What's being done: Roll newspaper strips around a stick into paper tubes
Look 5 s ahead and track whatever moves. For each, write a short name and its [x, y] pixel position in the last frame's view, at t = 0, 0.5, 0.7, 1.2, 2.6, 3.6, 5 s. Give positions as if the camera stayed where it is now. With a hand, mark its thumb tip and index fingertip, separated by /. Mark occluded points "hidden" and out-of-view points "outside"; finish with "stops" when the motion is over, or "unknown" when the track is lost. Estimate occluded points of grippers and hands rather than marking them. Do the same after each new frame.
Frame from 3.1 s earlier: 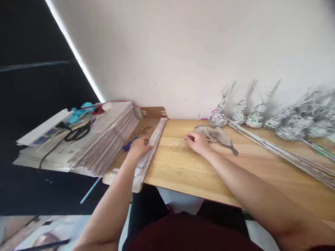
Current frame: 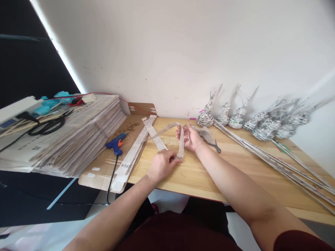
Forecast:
long newspaper strip: [181, 148] [178, 150] [178, 149] [177, 150] [175, 157] [175, 150] [171, 148]
long newspaper strip: [175, 125] [176, 122] [176, 123] [171, 129] [162, 126] [161, 136] [138, 126]
left hand: [180, 160]/[174, 162] [178, 161]/[177, 151] [177, 159]/[177, 151] [175, 151]/[175, 146] [172, 135]/[172, 130] [159, 128]/[156, 125] [134, 140]/[141, 133]
right hand: [184, 122]/[180, 129] [184, 122]/[184, 126] [184, 121]/[185, 126] [179, 127]/[180, 129] [175, 130]/[176, 133] [172, 134]/[172, 136] [178, 128]/[179, 129]

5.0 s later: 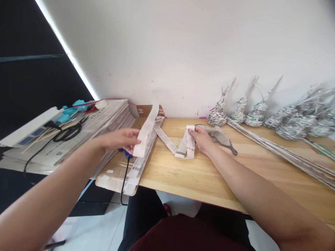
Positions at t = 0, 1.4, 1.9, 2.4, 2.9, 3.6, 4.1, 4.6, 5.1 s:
long newspaper strip: [147, 130] [150, 152] [148, 153] [150, 149] [148, 145] [151, 148] [148, 149] [146, 151] [144, 150]
left hand: [143, 143]/[150, 136] [154, 131]/[154, 128] [154, 141]/[157, 131] [155, 132]/[156, 124] [154, 131]/[156, 124] [154, 152]/[159, 148] [145, 178]/[155, 173] [130, 173]/[138, 166] [178, 168]/[172, 145]
right hand: [187, 130]/[189, 130] [186, 132]/[185, 132] [185, 133]/[184, 132] [184, 134]/[184, 133] [184, 134]/[183, 133] [183, 134]/[183, 133] [184, 135]/[183, 133] [184, 135]/[183, 133] [174, 144]/[172, 144]

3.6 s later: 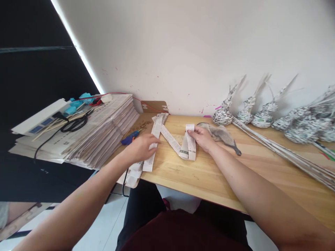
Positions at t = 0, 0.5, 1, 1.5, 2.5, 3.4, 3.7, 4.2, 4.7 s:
long newspaper strip: [184, 153] [183, 152] [184, 151] [183, 152] [186, 151] [182, 161] [183, 158] [183, 163] [188, 160]
left hand: [157, 147]/[162, 143] [147, 172]/[157, 168] [133, 166]/[141, 160] [180, 164]/[175, 141] [177, 182]/[179, 185] [175, 214]/[179, 198] [172, 180]/[176, 190] [184, 122]/[184, 127] [191, 117]/[190, 121]
right hand: [187, 131]/[187, 130] [187, 132]/[186, 130] [187, 132]/[186, 130] [177, 140]/[174, 141] [181, 138]/[180, 139] [186, 131]/[182, 128] [183, 136]/[176, 131] [178, 144]/[171, 138] [202, 130]/[204, 126]

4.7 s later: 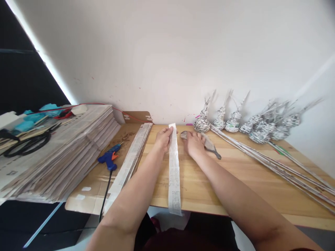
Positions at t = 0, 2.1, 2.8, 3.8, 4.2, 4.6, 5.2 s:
long newspaper strip: [174, 171] [193, 173] [192, 171] [186, 173] stops
thin rolling stick: hidden hidden [186, 122] [187, 131] stops
left hand: [175, 126]/[173, 131] [187, 133]/[190, 136] [187, 126]/[189, 130] [184, 130]/[183, 132] stops
right hand: [186, 139]/[187, 134] [188, 133]/[186, 130] [190, 132]/[191, 135] [190, 130]/[187, 131] [187, 132]/[185, 133] stops

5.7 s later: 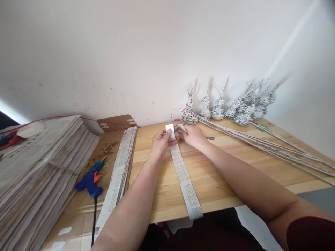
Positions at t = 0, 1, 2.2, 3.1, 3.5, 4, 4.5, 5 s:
grey cloth: [182, 130] [163, 130] stops
left hand: [172, 129]/[172, 132] [174, 129]/[175, 132] [175, 130]/[176, 134] [176, 132]/[177, 135] [177, 132]/[178, 136] [175, 131]/[176, 134] [178, 134]/[179, 136] [183, 136]/[181, 136]
right hand: [179, 130]/[182, 134] [176, 127]/[175, 131] [175, 131]/[173, 132] [176, 130]/[176, 131] [174, 131]/[177, 132] [175, 130]/[174, 132] [175, 130]/[177, 131] [174, 129]/[178, 133]

